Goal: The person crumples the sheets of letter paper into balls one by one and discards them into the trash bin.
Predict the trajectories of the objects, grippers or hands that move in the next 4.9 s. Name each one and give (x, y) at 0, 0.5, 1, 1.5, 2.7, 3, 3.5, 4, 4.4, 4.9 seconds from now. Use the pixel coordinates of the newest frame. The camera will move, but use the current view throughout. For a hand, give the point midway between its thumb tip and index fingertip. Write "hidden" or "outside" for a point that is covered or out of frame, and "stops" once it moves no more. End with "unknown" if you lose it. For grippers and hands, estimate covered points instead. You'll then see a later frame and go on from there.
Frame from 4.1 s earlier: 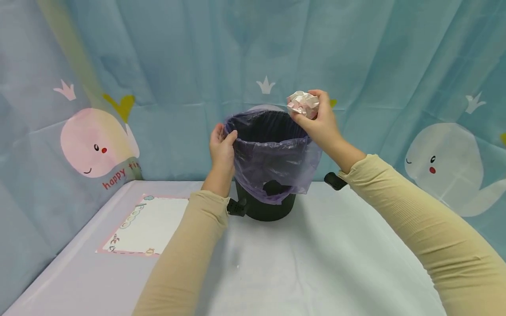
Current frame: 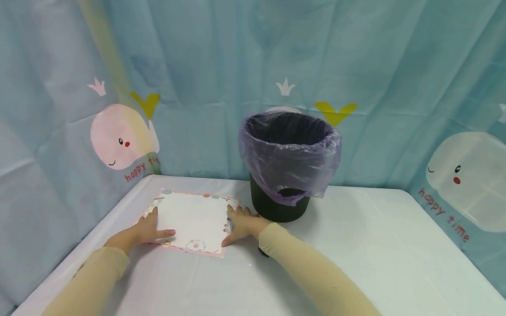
white letter paper with pink border: (190, 222) (208, 214) (213, 204) (218, 202) (300, 215) (300, 219) (303, 213) (297, 201) (292, 206) (288, 213)
left hand: (158, 222) (188, 213) (207, 208) (204, 215) (277, 231) (292, 242) (283, 230) (276, 195) (262, 196) (263, 201)
right hand: (220, 226) (213, 226) (209, 218) (233, 189) (272, 195) (270, 204) (290, 205) (285, 199) (279, 195) (276, 205)

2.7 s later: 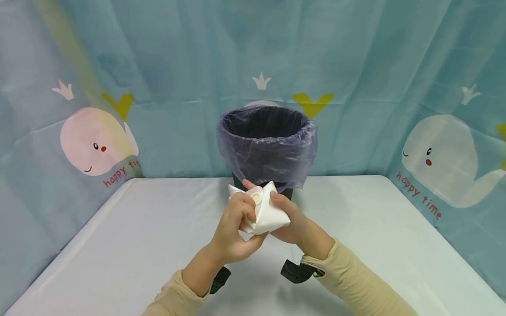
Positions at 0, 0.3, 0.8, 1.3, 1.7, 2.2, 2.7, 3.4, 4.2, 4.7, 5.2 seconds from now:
white letter paper with pink border: (263, 209) (264, 213) (269, 208) (263, 197) (258, 202) (255, 209) (256, 200) (257, 197) (262, 184) (264, 189) (266, 200)
left hand: (254, 225) (268, 236) (259, 224) (252, 190) (238, 192) (239, 197) (246, 190) (244, 195) (244, 189) (252, 191) (256, 201)
right hand: (248, 191) (246, 200) (267, 199) (261, 194) (255, 190) (252, 200) (256, 193) (256, 197) (269, 179) (260, 191) (256, 201)

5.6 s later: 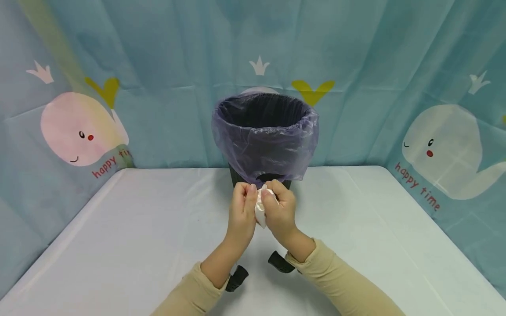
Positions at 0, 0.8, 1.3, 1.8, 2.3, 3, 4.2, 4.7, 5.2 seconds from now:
white letter paper with pink border: (262, 204) (262, 181) (264, 190) (257, 183) (260, 186) (268, 198) (266, 192) (258, 199) (258, 188)
left hand: (251, 193) (243, 180) (249, 180) (251, 176) (253, 180) (256, 194) (254, 188) (251, 191) (245, 176)
right hand: (261, 197) (249, 176) (255, 176) (264, 179) (259, 184) (263, 193) (259, 182) (252, 199) (252, 191)

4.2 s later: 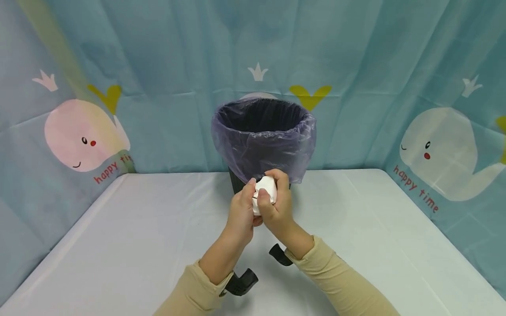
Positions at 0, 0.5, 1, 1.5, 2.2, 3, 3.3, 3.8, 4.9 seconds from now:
white letter paper with pink border: (265, 194) (257, 201) (257, 190) (261, 203) (259, 194) (267, 193) (270, 185) (259, 178) hidden
left hand: (254, 190) (251, 193) (244, 179) (243, 193) (249, 190) (254, 193) (252, 183) (258, 182) unknown
right hand: (258, 184) (252, 201) (252, 193) (254, 198) (256, 195) (261, 186) (269, 178) (262, 178) unknown

